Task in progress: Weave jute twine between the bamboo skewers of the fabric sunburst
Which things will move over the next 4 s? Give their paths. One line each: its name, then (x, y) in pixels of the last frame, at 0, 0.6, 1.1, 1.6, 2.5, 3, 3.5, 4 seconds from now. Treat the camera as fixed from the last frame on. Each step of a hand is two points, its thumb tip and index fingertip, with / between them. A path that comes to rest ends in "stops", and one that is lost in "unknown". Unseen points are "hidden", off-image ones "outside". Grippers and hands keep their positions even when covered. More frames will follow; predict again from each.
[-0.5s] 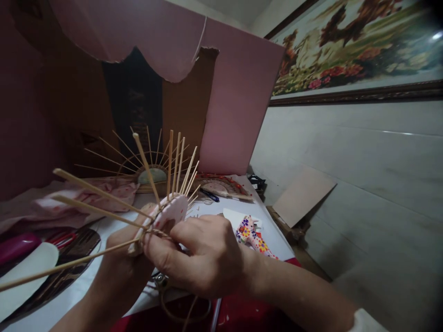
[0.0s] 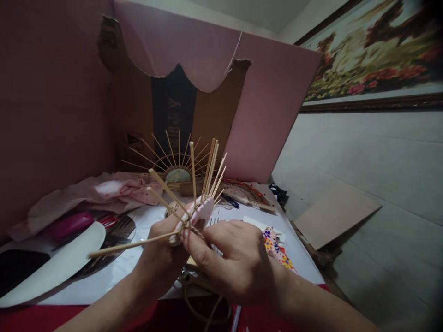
jute twine strand: (191, 229) (193, 231) (193, 232) (193, 231) (195, 229) (193, 230) (189, 241) (183, 246)
left hand: (201, 230)/(201, 229) (203, 229)/(199, 237) (203, 231)/(205, 231) (204, 227)/(212, 213) (204, 226)/(211, 219) (203, 226)/(210, 221) (202, 226)/(209, 212) (204, 224)/(207, 223)
right hand: (200, 253)/(187, 236) (199, 254)/(186, 238) (199, 254)/(186, 240) (201, 255)/(186, 239) (207, 237)/(199, 236) (203, 240)/(198, 242) (199, 256)/(187, 257) (194, 265)/(179, 249)

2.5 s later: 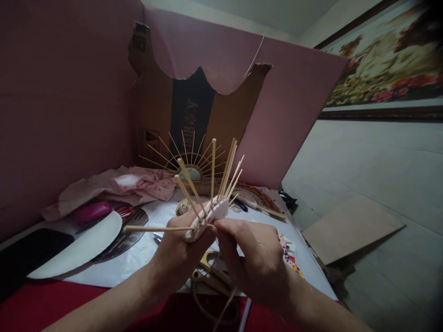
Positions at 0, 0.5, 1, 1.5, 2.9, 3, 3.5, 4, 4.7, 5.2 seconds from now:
jute twine strand: (210, 226) (209, 227) (205, 237) (200, 242) (209, 230) (210, 229) (208, 230) (207, 232) (207, 232) (211, 224)
left hand: (218, 225)/(224, 218) (217, 225)/(223, 220) (216, 225)/(223, 212) (218, 223)/(221, 222) (214, 230)/(215, 199) stops
right hand: (222, 235)/(215, 234) (218, 238)/(214, 239) (214, 253)/(203, 252) (210, 261)/(195, 243) (203, 240)/(212, 251) (203, 241)/(214, 252) (203, 235)/(210, 248) (202, 234)/(210, 249) (202, 233)/(210, 249) (217, 226)/(214, 227)

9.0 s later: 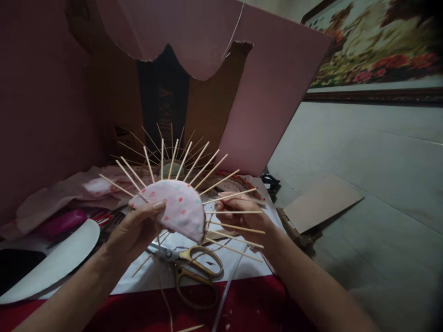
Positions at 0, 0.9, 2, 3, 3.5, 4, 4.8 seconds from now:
pink fabric sunburst with bamboo skewers: (175, 207) (154, 195) (147, 205) (159, 209) stops
jute twine strand: (212, 212) (216, 202) (208, 199) (183, 215) (182, 216) (183, 215) (184, 210)
left hand: (166, 206)/(162, 202) (159, 197)/(153, 189) (138, 194)/(143, 186) (156, 191)/(166, 190) (157, 196)/(173, 195) (156, 195)/(171, 191) (153, 191)/(168, 189)
right hand: (219, 201)/(222, 210) (225, 201)/(228, 208) (215, 197)/(220, 196) (177, 211)/(178, 217) (178, 216)/(184, 221) (172, 218)/(177, 221) (183, 205)/(187, 211)

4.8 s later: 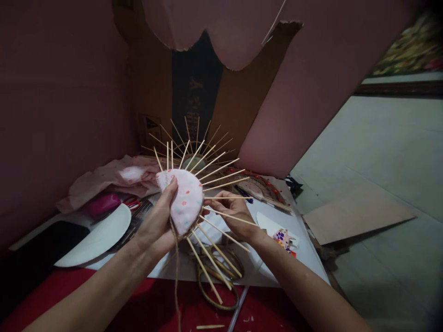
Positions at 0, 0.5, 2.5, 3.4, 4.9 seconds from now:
pink fabric sunburst with bamboo skewers: (185, 199) (188, 201) hidden (115, 142) (160, 183)
jute twine strand: (207, 205) (216, 195) (224, 126) (170, 240) (170, 240)
right hand: (208, 200)/(210, 206) (220, 193)/(221, 199) (220, 146)/(215, 161) (209, 260)/(214, 248) (191, 208)/(183, 196)

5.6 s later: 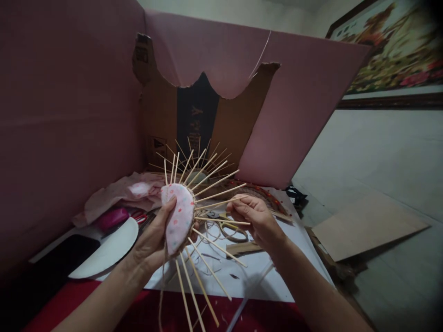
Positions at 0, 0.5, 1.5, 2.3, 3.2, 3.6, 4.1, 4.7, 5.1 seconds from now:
pink fabric sunburst with bamboo skewers: (179, 217) (178, 213) (184, 222) (186, 232) (191, 232) (190, 238) (190, 239) (187, 242) (180, 236)
jute twine strand: (223, 210) (229, 212) (244, 199) (245, 210) (245, 203) (252, 201) (256, 200) (234, 208) (224, 201)
left hand: (179, 202)/(187, 203) (176, 203)/(186, 205) (184, 210)/(192, 217) (192, 219)/(196, 224) (202, 222)/(203, 226) (200, 227)/(203, 241) (200, 226)/(202, 241) (199, 230)/(199, 241) (189, 224)/(192, 231)
right hand: (232, 200)/(228, 211) (235, 208)/(239, 216) (246, 193)/(253, 204) (249, 205)/(254, 207) (250, 201)/(256, 202) (259, 198)/(262, 199) (263, 195)/(266, 193) (236, 205)/(239, 204) (234, 207)/(234, 201)

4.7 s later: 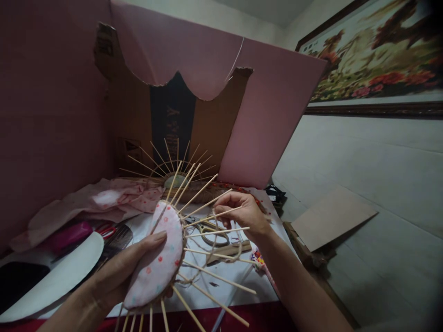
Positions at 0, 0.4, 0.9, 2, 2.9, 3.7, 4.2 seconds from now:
pink fabric sunburst with bamboo skewers: (159, 256) (152, 250) (147, 244) (150, 242) (159, 258) (165, 265) (165, 273)
jute twine strand: (214, 212) (204, 206) (205, 199) (226, 190) (223, 197) (229, 202) (239, 202)
left hand: (174, 240)/(173, 253) (163, 234)/(167, 242) (157, 225)/(161, 232) (159, 229)/(164, 235) (172, 243)/(176, 255) (183, 251)/(181, 264) (181, 259)/(181, 275)
right hand: (213, 210)/(216, 208) (210, 212)/(211, 206) (211, 206)/(214, 211) (234, 188)/(231, 200) (227, 192)/(227, 200) (235, 200)/(234, 203) (241, 194)/(246, 201)

